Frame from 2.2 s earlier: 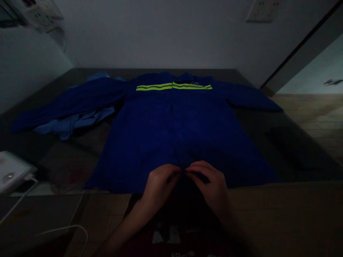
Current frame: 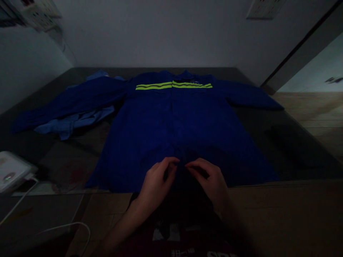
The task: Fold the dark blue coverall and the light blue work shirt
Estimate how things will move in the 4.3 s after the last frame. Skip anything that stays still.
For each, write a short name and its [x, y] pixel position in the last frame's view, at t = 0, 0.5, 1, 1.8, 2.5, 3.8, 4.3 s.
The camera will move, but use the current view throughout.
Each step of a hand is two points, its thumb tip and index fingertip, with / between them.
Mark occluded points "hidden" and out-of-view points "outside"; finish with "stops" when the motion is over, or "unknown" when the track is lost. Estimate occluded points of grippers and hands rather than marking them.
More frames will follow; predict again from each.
dark blue coverall with reflective stripe: [174, 116] [172, 118] [172, 118] [174, 119] [173, 121] [173, 122] [173, 135]
left hand: [173, 168]/[178, 162] [83, 179]/[86, 174] [102, 181]/[101, 170] unknown

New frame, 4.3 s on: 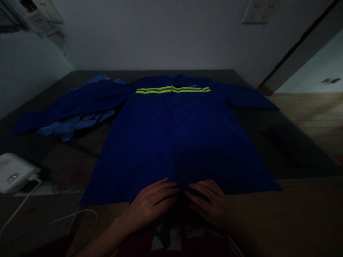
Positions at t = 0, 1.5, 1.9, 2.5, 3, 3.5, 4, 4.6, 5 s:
dark blue coverall with reflective stripe: [173, 123] [173, 123] [173, 123] [173, 123] [173, 123] [173, 123] [173, 123] [163, 99] [161, 92]
left hand: [172, 204]/[179, 199] [125, 189]/[136, 177] [124, 182]/[129, 166] [140, 157]/[144, 143] [155, 117]/[158, 111] [155, 110]/[155, 102] [160, 88]/[160, 83] [163, 94]/[161, 88] [154, 78]/[154, 81]
right hand: [192, 202]/[187, 196] [232, 182]/[227, 168] [230, 181]/[232, 162] [199, 152]/[193, 138] [187, 123]/[185, 112] [186, 117]/[185, 107] [180, 84]/[177, 85] [163, 83]/[165, 82] [158, 86]/[158, 85]

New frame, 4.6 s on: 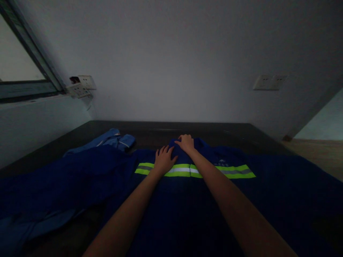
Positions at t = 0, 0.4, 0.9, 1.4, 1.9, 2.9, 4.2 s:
dark blue coverall with reflective stripe: [186, 213] [187, 217] [188, 220] [188, 220] [187, 218] [186, 218] [188, 222]
left hand: [177, 157]/[173, 147] [168, 139]/[167, 140] [177, 153]/[172, 144] [172, 144]/[172, 147] [165, 137]/[164, 140] [170, 152]/[169, 144] [186, 160]/[193, 154]
right hand: [176, 141]/[179, 139] [172, 150]/[171, 149] [187, 146]/[183, 149] [205, 144]/[204, 140] [211, 137]/[213, 139] [212, 137]/[214, 140] [202, 159]/[192, 157]

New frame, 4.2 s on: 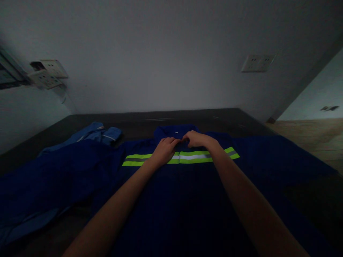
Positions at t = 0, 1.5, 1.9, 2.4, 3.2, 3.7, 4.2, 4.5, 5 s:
dark blue coverall with reflective stripe: [180, 203] [178, 201] [177, 200] [175, 197] [178, 198] [179, 195] [178, 197] stops
left hand: [174, 148]/[181, 142] [174, 145]/[176, 138] [137, 137]/[138, 135] [127, 137]/[126, 142] [165, 141]/[165, 133] [159, 128]/[165, 130] [164, 131]/[164, 129] [169, 134]/[171, 129] [190, 147]/[190, 139]
right hand: [190, 145]/[181, 144] [179, 145]/[180, 142] [161, 129]/[163, 128] [163, 129]/[160, 125] [195, 124]/[187, 125] [193, 128]/[190, 130] [193, 128]/[189, 130] [193, 130]/[190, 131] [197, 127]/[192, 125]

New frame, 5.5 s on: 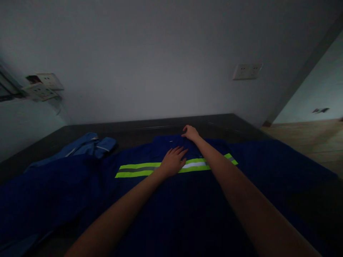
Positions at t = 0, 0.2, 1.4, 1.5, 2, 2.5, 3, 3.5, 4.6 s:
dark blue coverall with reflective stripe: [177, 211] [178, 211] [178, 210] [178, 210] [178, 210] [178, 210] [179, 212] [179, 211] [183, 206]
right hand: [183, 136]/[183, 131] [184, 139]/[185, 135] [188, 136]/[189, 136] [187, 135]/[189, 136] [189, 129]/[191, 134] [186, 135]/[187, 134] [184, 129]/[185, 133] [200, 143]/[202, 142] [259, 146]/[266, 149]

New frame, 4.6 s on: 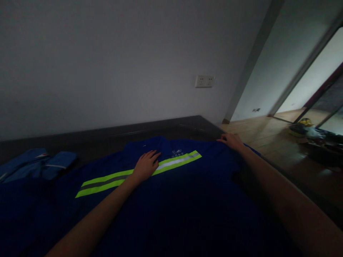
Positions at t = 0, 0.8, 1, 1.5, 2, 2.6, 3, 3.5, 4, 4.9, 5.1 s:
dark blue coverall with reflective stripe: [160, 207] [159, 210] [159, 211] [159, 210] [159, 210] [159, 210] [154, 212] [152, 203] [153, 207] stops
left hand: [157, 161]/[160, 154] [158, 161]/[160, 153] [158, 160]/[160, 153] [158, 161]/[160, 153] [157, 161]/[160, 153] [153, 157]/[157, 152] [127, 145]/[131, 143] [133, 142]/[129, 139] [135, 140]/[131, 137] [133, 140]/[130, 140] [126, 137]/[124, 137]
right hand: [217, 140]/[221, 142] [236, 149]/[238, 146] [232, 147]/[234, 143] [224, 149]/[227, 144] [177, 151]/[176, 143] [160, 156]/[160, 150] stops

